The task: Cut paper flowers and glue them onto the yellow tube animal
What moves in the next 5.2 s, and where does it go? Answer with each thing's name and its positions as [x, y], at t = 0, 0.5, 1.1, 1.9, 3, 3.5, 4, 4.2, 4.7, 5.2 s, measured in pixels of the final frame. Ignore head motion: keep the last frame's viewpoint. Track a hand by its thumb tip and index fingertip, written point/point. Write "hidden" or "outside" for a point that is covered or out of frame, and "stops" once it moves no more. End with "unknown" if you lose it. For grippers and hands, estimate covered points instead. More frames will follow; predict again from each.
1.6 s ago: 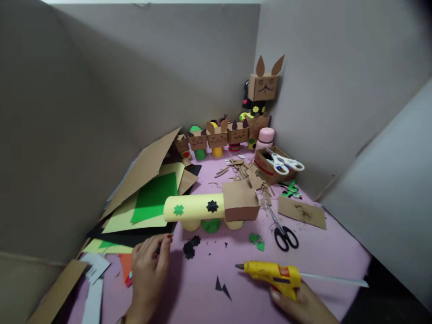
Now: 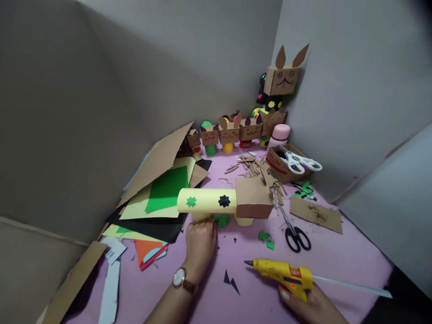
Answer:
yellow hot glue gun: [286, 274] [286, 272] [269, 279] [266, 279] [267, 278] [270, 278] [265, 278] [263, 275] [268, 275] [275, 274]
left hand: [214, 224]/[216, 227] [233, 268]/[236, 264] [233, 267]/[237, 261] [232, 269]/[236, 260] stops
right hand: [278, 289]/[264, 272] [281, 284]/[266, 268] [266, 293]/[257, 279] [264, 293]/[259, 284] [265, 292]/[261, 285] [266, 291]/[261, 283] [263, 291]/[257, 283] [263, 289]/[257, 281] [266, 293]/[255, 277] [268, 287]/[260, 274]

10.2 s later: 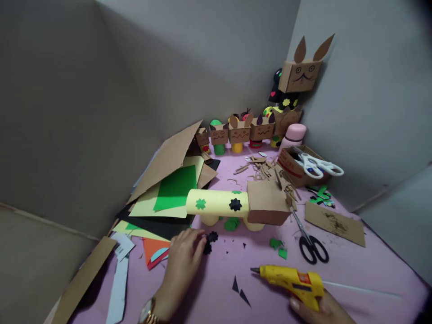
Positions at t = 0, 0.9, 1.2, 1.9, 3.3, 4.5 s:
yellow hot glue gun: hidden [293, 283] [285, 285] [284, 287] [293, 279] [303, 274]
black paper flower: [213, 237] [247, 264] [249, 265] [247, 265] [253, 262] [252, 261]
left hand: [204, 237]/[206, 236] [240, 263]/[245, 260] [244, 269]/[249, 266] [243, 270]/[249, 262] [239, 259]/[245, 259] [242, 263]/[250, 261]

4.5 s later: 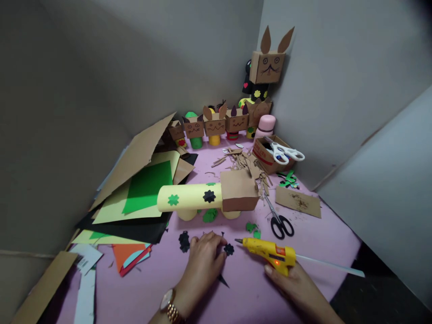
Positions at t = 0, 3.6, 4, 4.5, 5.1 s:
yellow hot glue gun: [272, 252] hidden hidden [265, 248] [282, 247]
black paper flower: [229, 249] [177, 188] [178, 189] hidden hidden
left hand: [220, 252]/[227, 249] [182, 221]/[185, 183] [182, 217]/[184, 186] [198, 236]/[203, 222] [227, 262]/[240, 260]

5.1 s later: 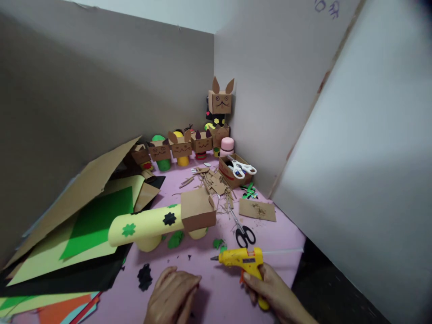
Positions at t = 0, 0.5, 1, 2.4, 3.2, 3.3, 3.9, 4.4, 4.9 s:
yellow hot glue gun: [244, 260] [282, 240] [291, 239] [289, 239] [289, 239] [289, 239] [289, 239] [290, 240] [273, 259]
small red paper cutout: hidden hidden hidden hidden [243, 191] [242, 190] [243, 192] [246, 243] [203, 276]
left hand: [189, 291]/[202, 284] [221, 273]/[230, 262] [262, 204]/[263, 197] [241, 193]/[243, 192] [243, 185]/[241, 185] [241, 185]/[240, 186] [241, 190]/[242, 190] [243, 244]/[246, 242] [196, 296]/[209, 285]
right hand: [241, 272]/[241, 276] [273, 242]/[272, 245] [280, 243]/[280, 244] [277, 248]/[278, 249] [278, 248]/[278, 247] [277, 248]/[278, 246] [277, 248]/[279, 247] [279, 249]/[280, 249] [264, 272]/[266, 280]

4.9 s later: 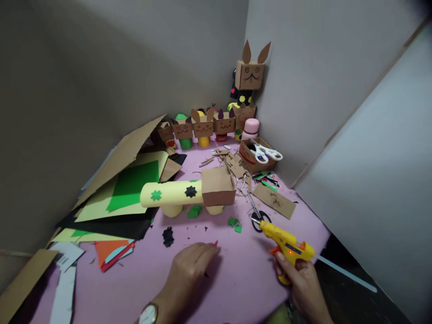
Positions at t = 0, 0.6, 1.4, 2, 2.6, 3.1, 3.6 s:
yellow hot glue gun: [288, 244] [254, 269] [250, 272] [249, 272] [250, 270] stops
small red paper cutout: [216, 244] [220, 259] stops
right hand: [277, 253]/[277, 261] [251, 279]/[247, 269] [251, 282]/[244, 273] [251, 283]/[244, 274] [250, 282]/[244, 271] stops

